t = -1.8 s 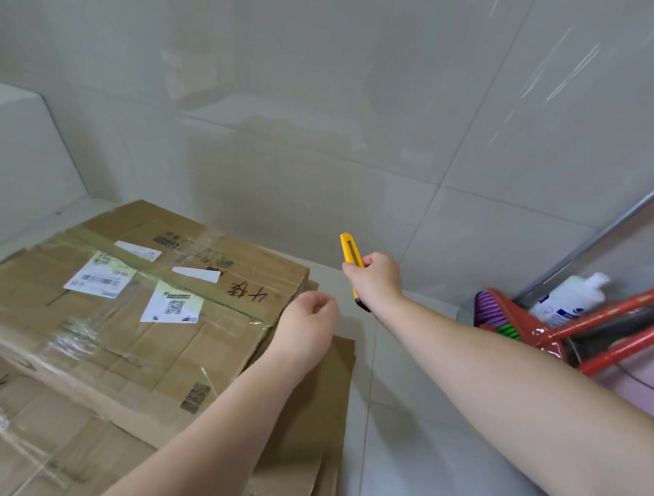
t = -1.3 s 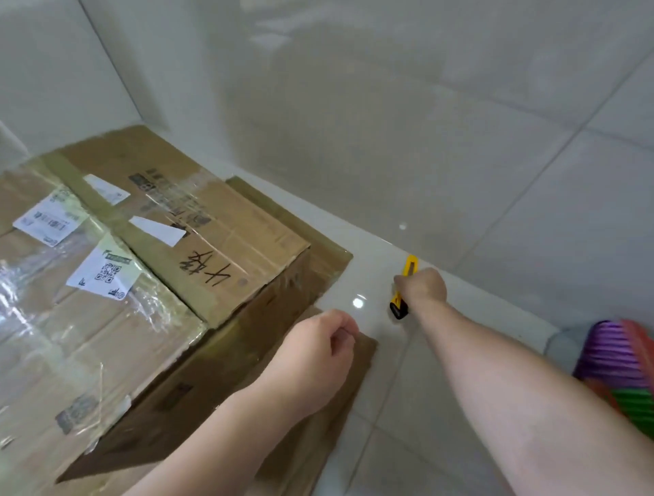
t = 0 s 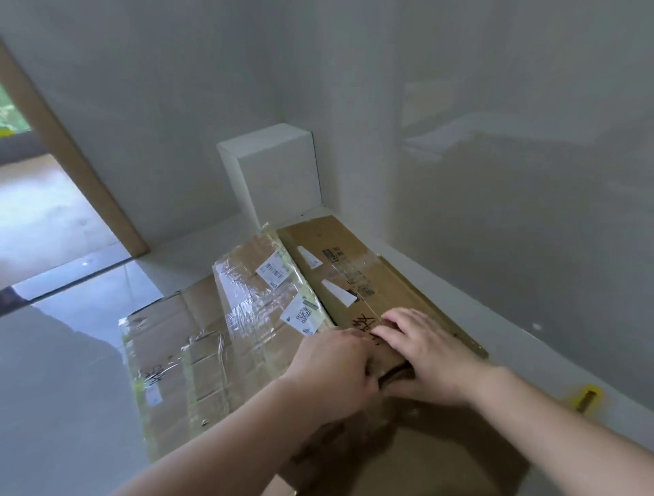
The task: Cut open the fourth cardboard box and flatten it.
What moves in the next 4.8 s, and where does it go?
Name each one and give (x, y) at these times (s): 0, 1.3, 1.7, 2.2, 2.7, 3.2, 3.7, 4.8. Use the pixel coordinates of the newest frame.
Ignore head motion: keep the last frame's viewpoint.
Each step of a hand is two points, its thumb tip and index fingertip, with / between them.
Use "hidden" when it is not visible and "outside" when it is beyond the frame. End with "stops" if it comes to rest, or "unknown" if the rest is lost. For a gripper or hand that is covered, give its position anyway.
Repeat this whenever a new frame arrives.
brown SF Express cardboard box: (327, 322) (322, 338) (333, 337) (313, 338) (315, 361) (313, 355) (320, 348) (319, 316)
left hand: (382, 362)/(380, 355) (248, 347)/(227, 365) (238, 344)/(224, 366) (225, 306)/(232, 310) (303, 312)/(307, 314) (298, 341)/(300, 328) (252, 261)/(249, 227) (263, 253)/(262, 261)
right hand: (377, 382)/(368, 319) (397, 295)/(420, 294) (372, 295)/(383, 263) (309, 271)/(333, 292) (372, 422)/(385, 385) (339, 442)/(369, 415) (325, 384)/(371, 406) (308, 309)/(337, 312)

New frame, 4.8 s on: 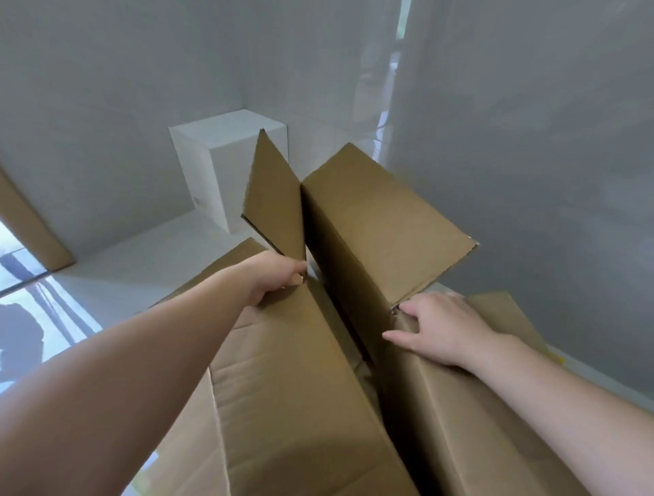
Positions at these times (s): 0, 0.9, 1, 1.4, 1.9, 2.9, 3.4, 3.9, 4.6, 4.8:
brown SF Express cardboard box: (342, 327) (376, 350) (386, 351) (377, 347) (381, 356) (455, 214) (348, 368) (297, 440) (296, 423) (294, 422)
left hand: (301, 268)/(298, 277) (283, 274)/(289, 311) (287, 280)/(302, 301) (301, 285)/(308, 290) (359, 280)/(341, 260) (363, 82)/(362, 66) (208, 359)/(225, 345) (112, 481)/(133, 464) (154, 461)/(173, 435) (160, 474)/(138, 434)
right hand: (382, 328)/(411, 328) (484, 299)/(483, 294) (478, 303)/(473, 303) (413, 315)/(416, 322) (383, 311)/(388, 253) (476, 130)/(419, 111) (276, 438)/(256, 365) outside/(154, 495) outside/(186, 488) outside/(207, 484)

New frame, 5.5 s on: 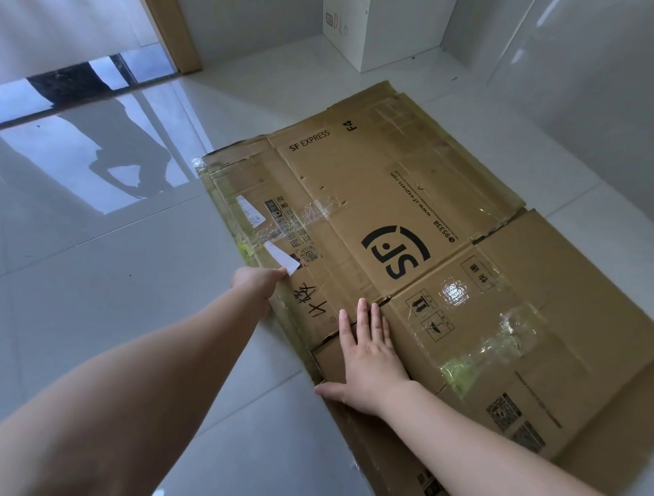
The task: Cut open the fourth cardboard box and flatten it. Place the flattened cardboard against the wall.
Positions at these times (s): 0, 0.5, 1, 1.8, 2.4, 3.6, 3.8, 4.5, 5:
brown SF Express cardboard box: (414, 286) (418, 286) (429, 287) (527, 230) outside hidden hidden hidden hidden
stack of flattened cardboard: (608, 445) (611, 450) (631, 442) (408, 231) outside hidden hidden hidden hidden
left hand: (287, 267)/(269, 279) (286, 262)/(269, 274) (293, 248)/(288, 253) (360, 200)/(355, 143) outside unknown
right hand: (316, 382)/(346, 304) (317, 408)/(345, 323) (350, 397)/(353, 316) (467, 295)/(442, 199) outside unknown

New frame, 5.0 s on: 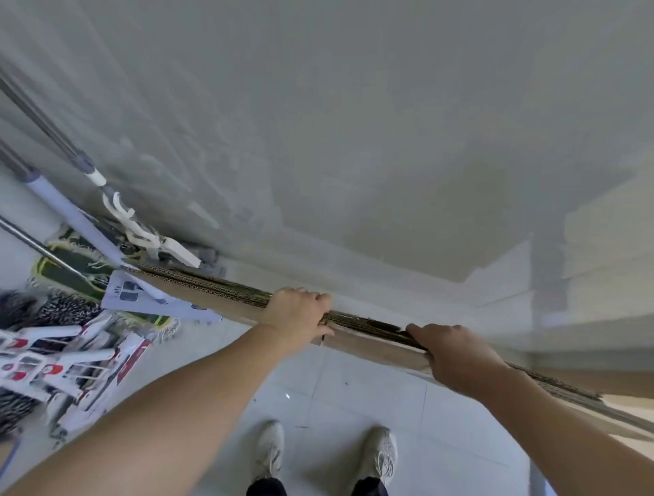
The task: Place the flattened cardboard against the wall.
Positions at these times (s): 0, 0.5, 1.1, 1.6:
brown SF Express cardboard box: (363, 322) (340, 312) (339, 259) (342, 254)
stack of flattened cardboard: (363, 345) (344, 327) (339, 290) (341, 287)
left hand: (340, 326)/(323, 302) (309, 339)/(297, 317) (317, 264)/(309, 250) (309, 265)/(307, 250)
right hand: (431, 345)/(406, 328) (391, 334)/(367, 312) (378, 271)/(364, 256) (384, 270)/(382, 263)

